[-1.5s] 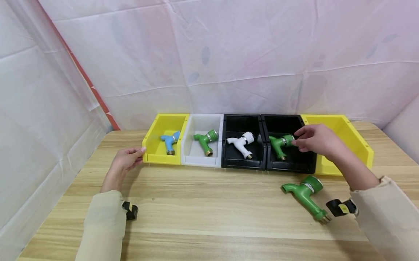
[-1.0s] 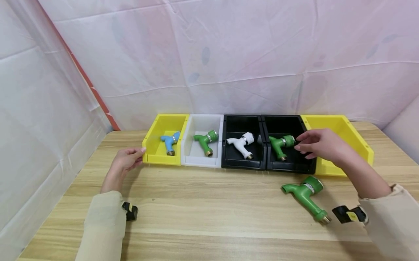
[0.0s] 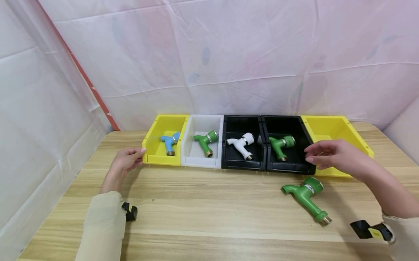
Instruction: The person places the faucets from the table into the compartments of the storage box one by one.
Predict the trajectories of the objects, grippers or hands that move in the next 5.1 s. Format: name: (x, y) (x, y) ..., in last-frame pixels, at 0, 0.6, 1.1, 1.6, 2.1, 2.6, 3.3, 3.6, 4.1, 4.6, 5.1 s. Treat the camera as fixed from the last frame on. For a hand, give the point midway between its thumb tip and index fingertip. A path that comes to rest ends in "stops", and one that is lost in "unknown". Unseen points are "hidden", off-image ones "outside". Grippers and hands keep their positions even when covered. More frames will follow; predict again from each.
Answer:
right hand: (317, 157) (323, 168) (326, 177) (326, 181) (324, 184) (325, 187) (326, 190) stops

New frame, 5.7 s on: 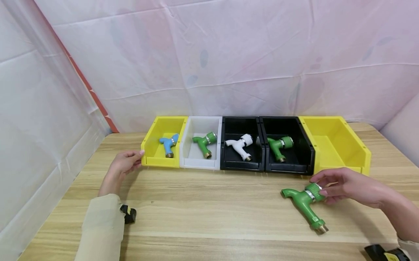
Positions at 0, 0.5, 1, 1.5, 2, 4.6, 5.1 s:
right hand: (326, 191) (327, 191) (327, 190) (328, 187) (334, 183) unknown

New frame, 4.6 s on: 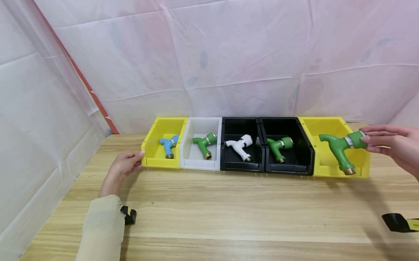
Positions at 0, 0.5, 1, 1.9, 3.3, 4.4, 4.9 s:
large green faucet: hidden hidden (328, 140) (324, 144) (321, 148) (322, 150) (324, 151)

